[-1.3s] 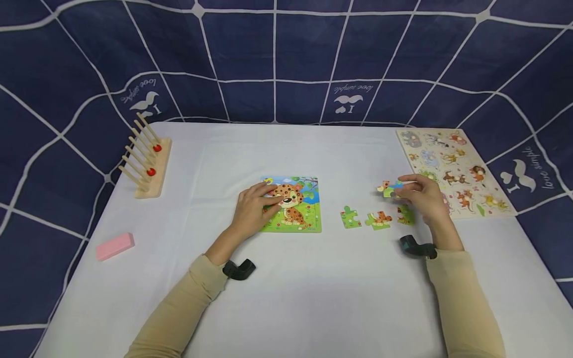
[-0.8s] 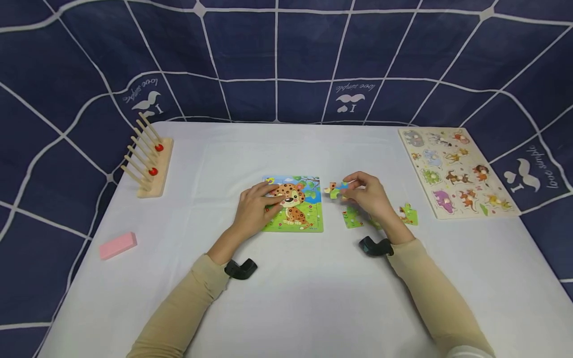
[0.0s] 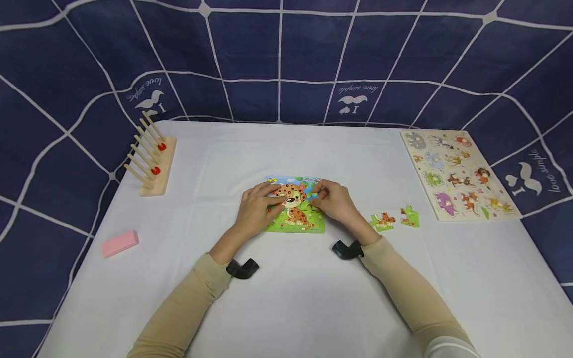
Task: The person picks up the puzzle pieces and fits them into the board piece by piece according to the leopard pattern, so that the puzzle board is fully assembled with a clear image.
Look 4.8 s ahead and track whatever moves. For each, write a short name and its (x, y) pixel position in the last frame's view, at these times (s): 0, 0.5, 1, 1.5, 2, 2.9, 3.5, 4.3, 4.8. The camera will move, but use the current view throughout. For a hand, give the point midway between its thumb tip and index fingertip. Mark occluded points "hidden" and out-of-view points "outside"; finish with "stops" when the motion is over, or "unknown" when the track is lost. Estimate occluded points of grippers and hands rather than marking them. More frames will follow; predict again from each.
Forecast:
green grass jigsaw corner piece: (353, 218) (353, 218) (353, 218) (353, 218) (353, 218) (353, 218) (353, 218) (353, 215) (312, 210)
left hand: (282, 203) (282, 203) (282, 203) (278, 202) (269, 197) stops
right hand: (309, 199) (309, 200) (307, 199) (309, 198) (361, 200) (360, 212) (359, 218) (358, 219) (317, 214)

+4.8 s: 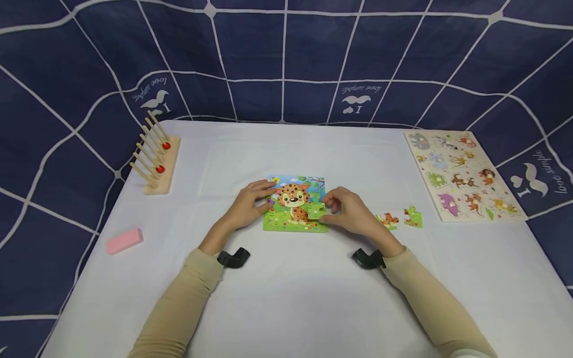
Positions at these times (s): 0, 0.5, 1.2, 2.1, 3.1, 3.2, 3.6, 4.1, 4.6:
green grass jigsaw corner piece: (315, 210) (282, 215) (280, 216) stops
right hand: (320, 214) (283, 219) (279, 221) (331, 206) (399, 210) (398, 210) (392, 215) (389, 222) (392, 220)

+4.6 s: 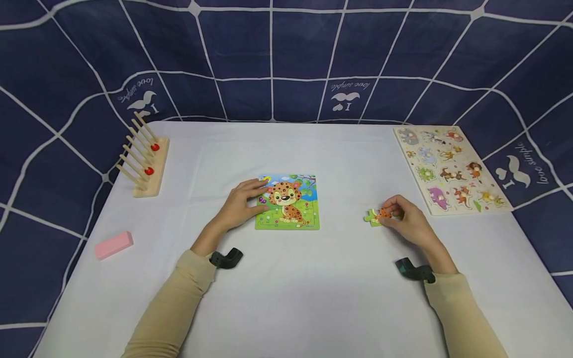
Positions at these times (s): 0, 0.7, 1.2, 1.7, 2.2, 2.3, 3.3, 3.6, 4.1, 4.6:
green and orange jigsaw piece with leopard body: (377, 216) (357, 203) (300, 207) (285, 213) stops
right hand: (383, 215) (365, 199) (306, 203) (288, 210) (289, 213) (289, 213) (297, 207) (332, 206) (399, 203) (422, 204)

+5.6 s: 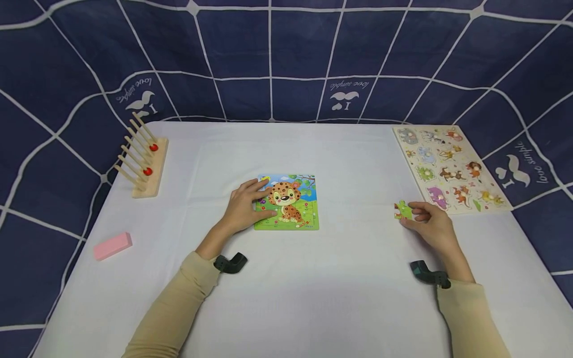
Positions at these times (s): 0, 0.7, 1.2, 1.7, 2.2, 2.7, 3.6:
green jigsaw corner piece with leopard tail: (404, 211) (403, 209) (392, 203) (348, 201) (309, 209) (305, 212) (304, 214)
right hand: (407, 214) (409, 215) (397, 207) (351, 206) (311, 212) (305, 217) (303, 219)

